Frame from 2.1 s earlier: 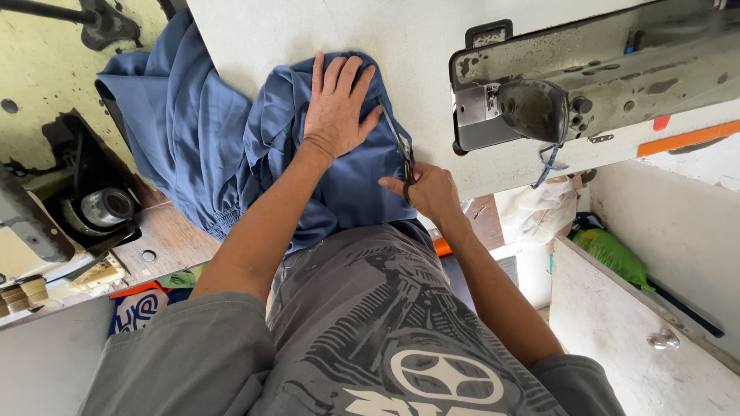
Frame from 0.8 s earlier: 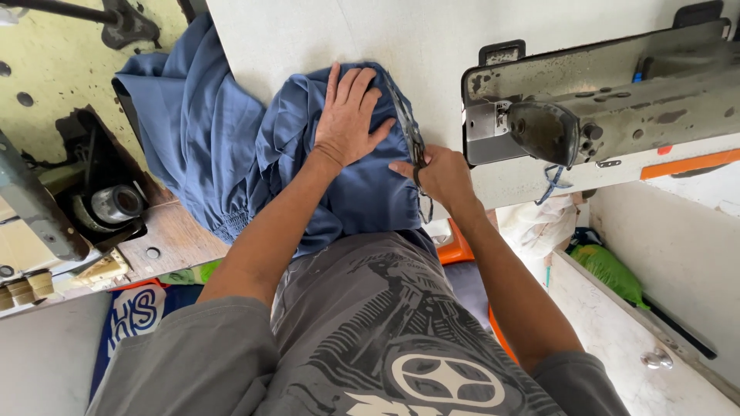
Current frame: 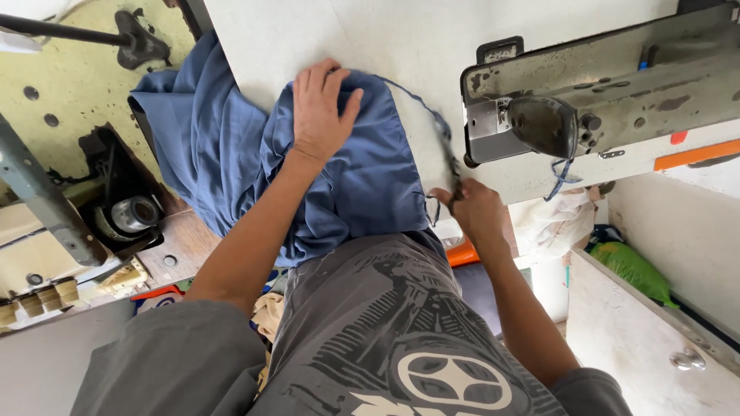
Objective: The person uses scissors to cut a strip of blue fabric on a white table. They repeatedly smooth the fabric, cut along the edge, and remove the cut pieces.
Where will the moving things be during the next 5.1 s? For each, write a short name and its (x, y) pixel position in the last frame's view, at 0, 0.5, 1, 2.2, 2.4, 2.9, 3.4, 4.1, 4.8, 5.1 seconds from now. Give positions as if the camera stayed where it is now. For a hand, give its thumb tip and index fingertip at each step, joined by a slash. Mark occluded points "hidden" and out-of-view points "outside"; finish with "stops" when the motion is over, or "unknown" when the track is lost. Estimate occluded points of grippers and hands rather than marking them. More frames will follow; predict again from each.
metal tailor scissors: (451, 165) (472, 166) (477, 172) (582, 185) stops
large blue garment: (283, 168) (294, 177) (287, 185) (292, 183) (306, 184) (299, 188) (297, 194) (330, 176) (318, 177) (323, 178)
thin blue fabric strip: (428, 107) (434, 134) (434, 134) (434, 134) (434, 134) (434, 134) (434, 134) (441, 146) (445, 146) (466, 163)
left hand: (359, 90)/(348, 76) (361, 96)/(357, 101) (366, 137)/(358, 134) (376, 176)/(374, 175) (376, 164)/(377, 161) (350, 144)/(354, 145) (367, 148)/(366, 152) (436, 132)/(433, 133) (405, 185)/(403, 175) (437, 165)/(440, 151)
right hand: (432, 190)/(461, 201) (441, 190)/(454, 175) (478, 178)/(492, 174) (455, 190)/(468, 177) (482, 178)/(501, 157) (471, 179)/(479, 163) (404, 193)/(399, 184) (442, 145)/(438, 134) (434, 143)/(440, 143) (473, 165)/(473, 157)

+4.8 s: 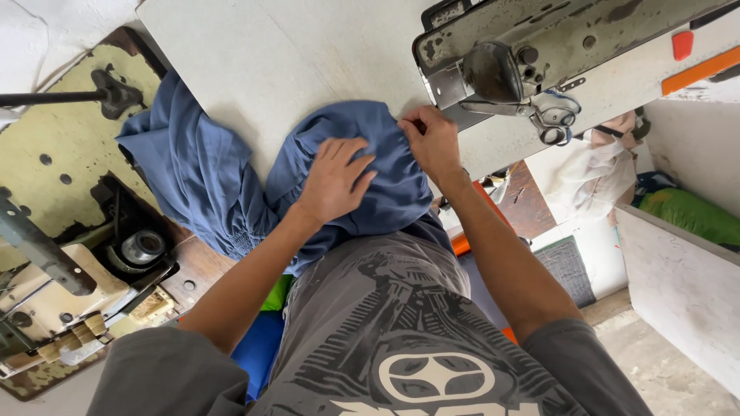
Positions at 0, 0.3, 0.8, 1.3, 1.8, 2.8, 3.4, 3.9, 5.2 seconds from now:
metal tailor scissors: (528, 111) (528, 111) (531, 115) (533, 116) (533, 116) (503, 169) (423, 171) (427, 170) (508, 129)
large blue garment: (289, 179) (295, 180) (292, 178) (301, 183) (295, 177) (286, 182) (282, 186) (282, 180) (249, 215)
thin blue fabric strip: (405, 121) (429, 134) (423, 141) stops
left hand: (375, 169)/(371, 160) (406, 143)/(406, 128) (405, 128)/(411, 117) (408, 140)/(403, 137) (404, 133)/(401, 121) (411, 148)/(395, 124) (408, 154)/(393, 121) (411, 152)/(391, 115) (362, 203)/(365, 191)
right hand: (400, 122)/(406, 120) (447, 135)/(445, 127) (549, 146)/(550, 129) (410, 159)/(416, 150) (434, 166)/(441, 160) (493, 202)/(496, 200) (414, 209)/(442, 208) (417, 201)/(443, 209) (502, 154)/(488, 174)

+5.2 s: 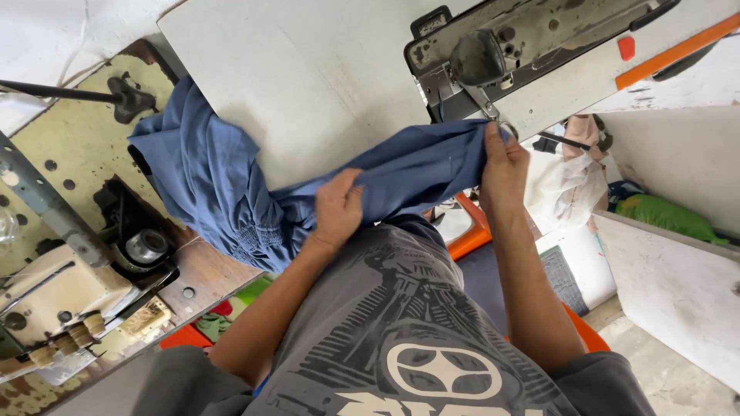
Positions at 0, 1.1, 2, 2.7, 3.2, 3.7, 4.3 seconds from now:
large blue garment: (260, 196) (279, 200) (273, 187) (262, 207) (252, 196) (256, 187) (253, 188)
wide blue fabric offcut: (445, 150) (561, 216) hidden (529, 228) (495, 203) (512, 172) (472, 194)
left hand: (365, 185)/(367, 174) (219, 134)/(228, 141) (372, 185)/(367, 181) (255, 161)/(240, 169) (282, 165)/(287, 140) (362, 188)/(362, 194) (319, 178)/(329, 183)
right hand: (488, 126)/(477, 145) (692, 207)/(675, 199) (399, 214)/(400, 196) (583, 219)/(590, 237) (547, 214)/(541, 207) (569, 177)/(580, 159) (530, 194)/(524, 207)

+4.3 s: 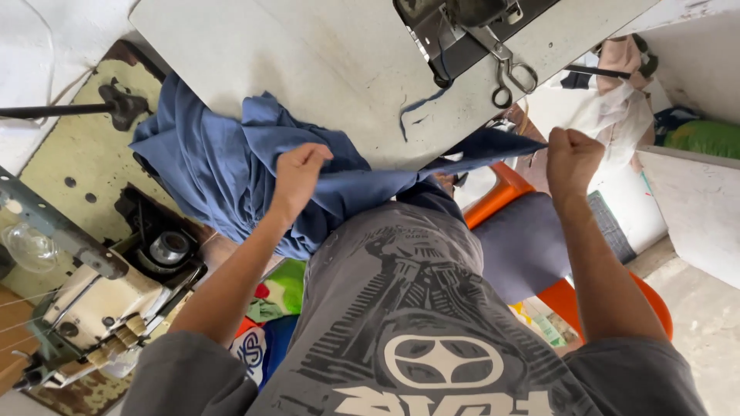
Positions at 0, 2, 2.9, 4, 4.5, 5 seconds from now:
large blue garment: (254, 173) (256, 171) (251, 177) (245, 168) (228, 177) (241, 206)
wide blue fabric offcut: (491, 147) (559, 155) (462, 145) (419, 181) (426, 204) (546, 186)
left hand: (319, 154)/(331, 157) (393, 194)/(386, 198) (340, 162)/(338, 160) (337, 176)/(326, 168) (302, 206)/(292, 201) (169, 269)/(176, 257)
right hand: (557, 139)/(552, 155) (685, 133)/(678, 146) (396, 207)/(401, 183) (439, 162)/(443, 163) (438, 226)/(442, 224) (685, 176)/(684, 175)

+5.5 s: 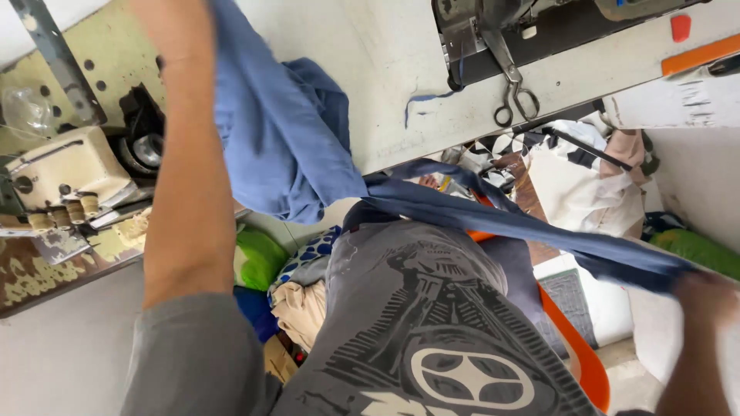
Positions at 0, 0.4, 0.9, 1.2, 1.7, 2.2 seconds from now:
large blue garment: (277, 133) (271, 94) (252, 88) (248, 93) (256, 135) (192, 295)
wide blue fabric offcut: (532, 231) (462, 178) (433, 207) (477, 205) (536, 204) (536, 204)
left hand: outside (312, 133)/(326, 117) (221, 98)/(222, 82) (227, 104)/(225, 93) (298, 210)/(307, 200) (152, 385)/(180, 374)
right hand: (685, 280)/(695, 278) (387, 214)/(390, 187) (471, 211)/(466, 215) unknown

